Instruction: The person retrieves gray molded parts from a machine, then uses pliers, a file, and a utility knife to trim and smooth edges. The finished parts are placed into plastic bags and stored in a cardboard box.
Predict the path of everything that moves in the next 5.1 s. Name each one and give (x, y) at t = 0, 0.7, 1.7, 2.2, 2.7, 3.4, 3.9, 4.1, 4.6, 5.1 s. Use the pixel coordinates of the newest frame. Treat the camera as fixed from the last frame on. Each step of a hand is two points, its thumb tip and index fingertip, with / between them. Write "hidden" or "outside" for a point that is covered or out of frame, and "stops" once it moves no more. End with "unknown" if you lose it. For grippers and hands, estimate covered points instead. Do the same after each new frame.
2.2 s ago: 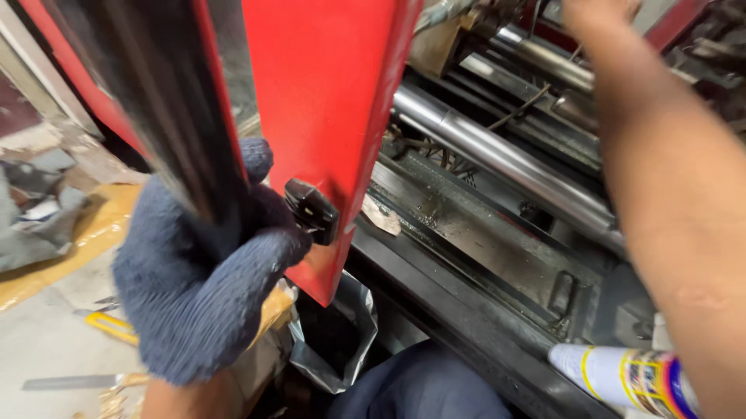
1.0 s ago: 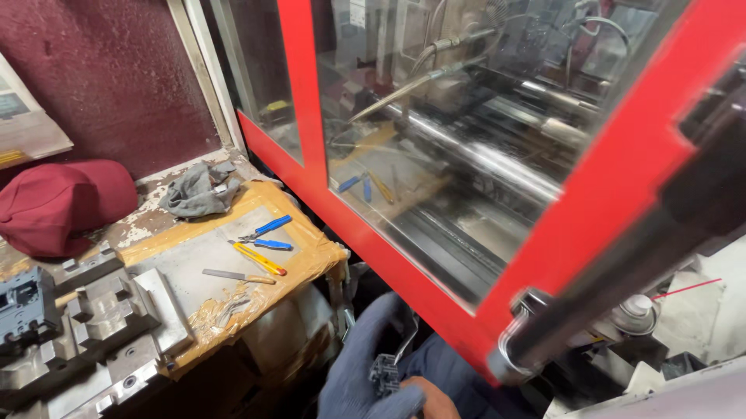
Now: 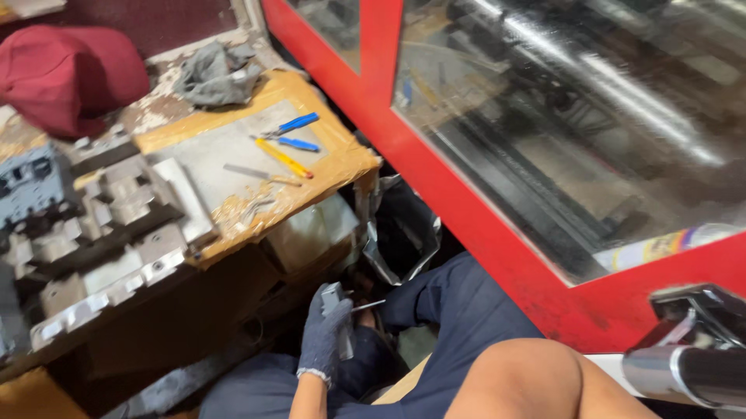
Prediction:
gray molded plastic housing: (337, 314) (339, 304) (317, 307) (328, 304) (337, 302) (379, 326) (344, 298) (316, 305) (332, 303) (327, 303)
blue-handled cutting pliers: (290, 133) (290, 133) (365, 316) (370, 320) (374, 320) (376, 267) (371, 275) (368, 317) (370, 327) (384, 290)
left hand: (345, 303)/(330, 284) (351, 297)/(329, 278) (288, 300)/(318, 273) (326, 305)/(325, 268) (344, 310)/(332, 271) (352, 302)/(369, 282) (355, 312)/(350, 274) (298, 305)/(322, 276) (342, 316)/(325, 269) (321, 302)/(321, 269)

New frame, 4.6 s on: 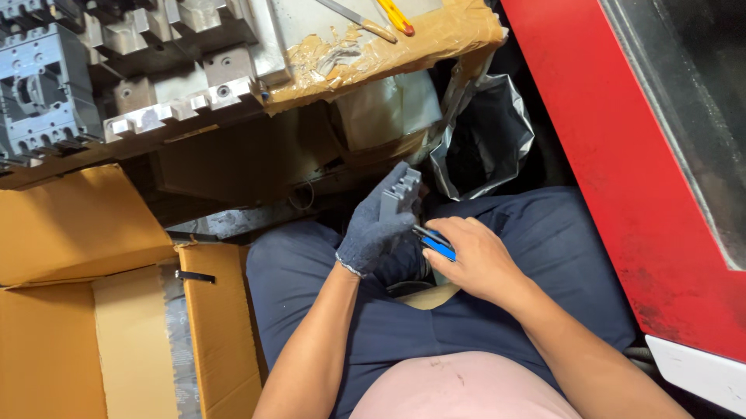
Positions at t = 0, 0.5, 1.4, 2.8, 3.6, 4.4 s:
gray molded plastic housing: (400, 204) (394, 202) (403, 203) (376, 31) (370, 27) (477, 194)
blue-handled cutting pliers: (434, 241) (457, 210) outside stops
flat metal file with tan handle: (358, 19) (358, 19) (358, 19) (414, 100) (388, 69) (522, 111)
left hand: (408, 220)/(402, 166) (390, 199)/(397, 165) (405, 205)/(392, 172) (384, 41)/(384, 6) (381, 41)/(381, 4) (465, 217)/(449, 145)
right hand: (429, 254)/(431, 227) (460, 214)/(448, 208) (401, 17)/outside (423, 120)/(417, 137) (389, 78)/(396, 99) (517, 131)/(503, 139)

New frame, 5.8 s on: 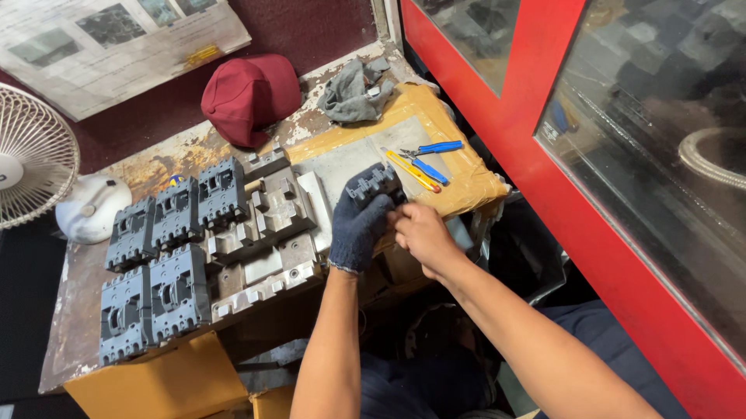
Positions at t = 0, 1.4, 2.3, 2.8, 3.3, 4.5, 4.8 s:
gray molded plastic housing: (377, 190) (375, 232) (414, 340) (416, 354) (428, 362) (411, 357) (412, 362)
flat metal file with tan handle: (396, 209) (461, 310) (375, 190) stops
yellow utility knife: (413, 171) (413, 171) (387, 173) (459, 342) (449, 377) (432, 377) (434, 380)
left hand: (389, 202)/(381, 173) (373, 235)/(364, 209) (399, 323)/(403, 313) (385, 331)/(406, 316) (390, 330)/(408, 309) (389, 367)/(394, 312) (391, 369)/(400, 313)
right hand: (396, 222)/(398, 235) (470, 315)/(468, 326) (402, 179)/(400, 161) (461, 334)/(461, 338) (450, 385)/(447, 366) (447, 388)/(462, 390) (452, 394)/(464, 394)

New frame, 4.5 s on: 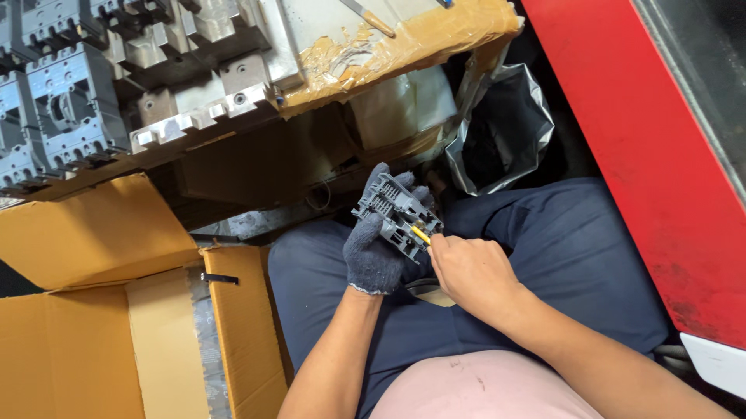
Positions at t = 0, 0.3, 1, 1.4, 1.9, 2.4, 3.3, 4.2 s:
gray molded plastic housing: (399, 215) (400, 220) (388, 217) (392, 217) (387, 214) (380, 205) (375, 207) (373, 210)
yellow utility knife: (421, 235) (420, 240) (422, 258) (412, 259) (408, 280) (420, 257) (409, 262) (426, 226)
left hand: (375, 221)/(384, 169) (377, 223)/(391, 170) (352, 197)/(379, 172) (359, 196)/(382, 174) (357, 197)/(371, 176) (346, 196)/(376, 171) (353, 199)/(376, 173) (338, 199)/(363, 176)
right hand: (430, 252)/(445, 255) (433, 259)/(445, 260) (426, 262)/(432, 261) (420, 264)/(426, 263) (414, 290)/(426, 287) (421, 265)/(423, 260) (411, 277)/(412, 261) (430, 239)/(430, 218)

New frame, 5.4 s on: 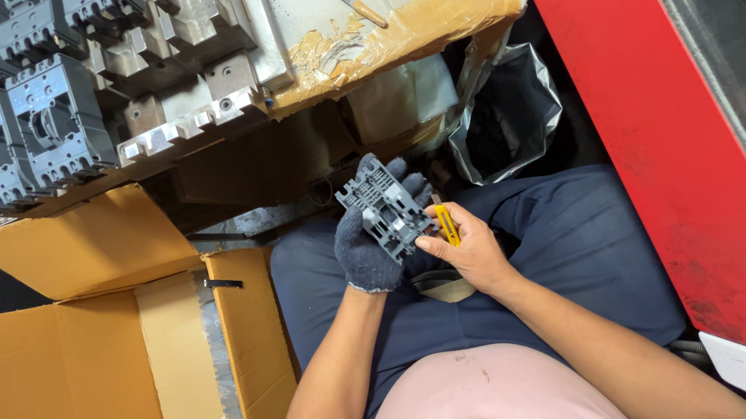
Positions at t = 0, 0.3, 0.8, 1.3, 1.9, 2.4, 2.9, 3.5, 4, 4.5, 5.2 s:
gray molded plastic housing: (386, 211) (423, 248) (396, 218) (386, 210) (381, 209) (379, 213) (379, 210) (379, 211) (381, 213) (381, 212) (381, 226)
yellow utility knife: (446, 223) (483, 209) (470, 202) (419, 254) (436, 251) (436, 237) (434, 227) (441, 241) (431, 249) (452, 242) (475, 236)
left hand: (349, 209)/(378, 162) (379, 206)/(437, 199) (366, 212)/(400, 170) (349, 199)/(393, 174) (347, 200)/(384, 174) (350, 203)/(382, 177) (359, 206)/(393, 184) (352, 204)/(390, 182) (354, 205)/(388, 183) (353, 210)/(391, 185) (332, 222)/(380, 168)
right hand: (422, 244)/(426, 217) (461, 234)/(453, 206) (466, 210)/(458, 215) (424, 260)/(432, 260) (436, 263)/(429, 247) (442, 247)/(429, 227) (439, 235)/(431, 216) (440, 248)/(434, 231) (433, 254)/(425, 237) (437, 249)/(431, 237) (473, 249)/(455, 222)

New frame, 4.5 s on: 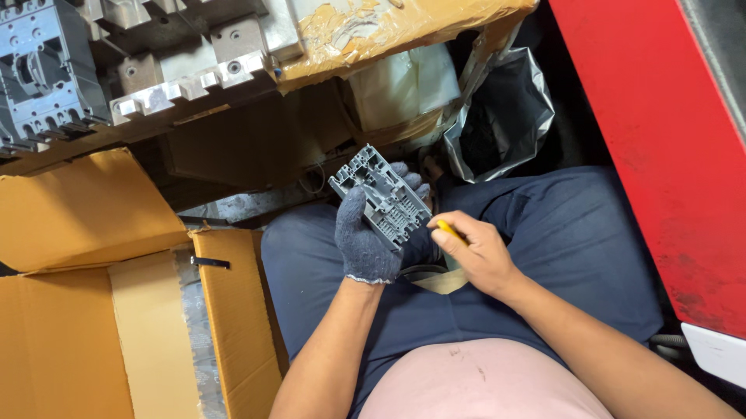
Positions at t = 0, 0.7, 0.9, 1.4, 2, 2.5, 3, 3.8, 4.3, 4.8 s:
gray molded plastic housing: (380, 197) (382, 209) (387, 209) (398, 209) (395, 213) (429, 218) (441, 193) (162, 33) (178, 48) (178, 48)
yellow utility knife: (449, 230) (472, 225) (471, 228) (419, 227) (426, 236) (473, 246) (487, 190) (438, 192) stops
left hand: (353, 192)/(392, 169) (334, 201)/(384, 150) (342, 204)/(386, 152) (371, 214)/(399, 159) (360, 207)/(396, 156) (393, 181)/(413, 175) (453, 218)/(431, 149) outside outside outside
right hand: (434, 236)/(428, 225) (471, 237)/(454, 210) (470, 239)/(452, 208) (425, 242)/(435, 242) (436, 249)/(432, 235) (457, 251)/(459, 230) (467, 187)/(456, 179) (445, 202)/(435, 186) stops

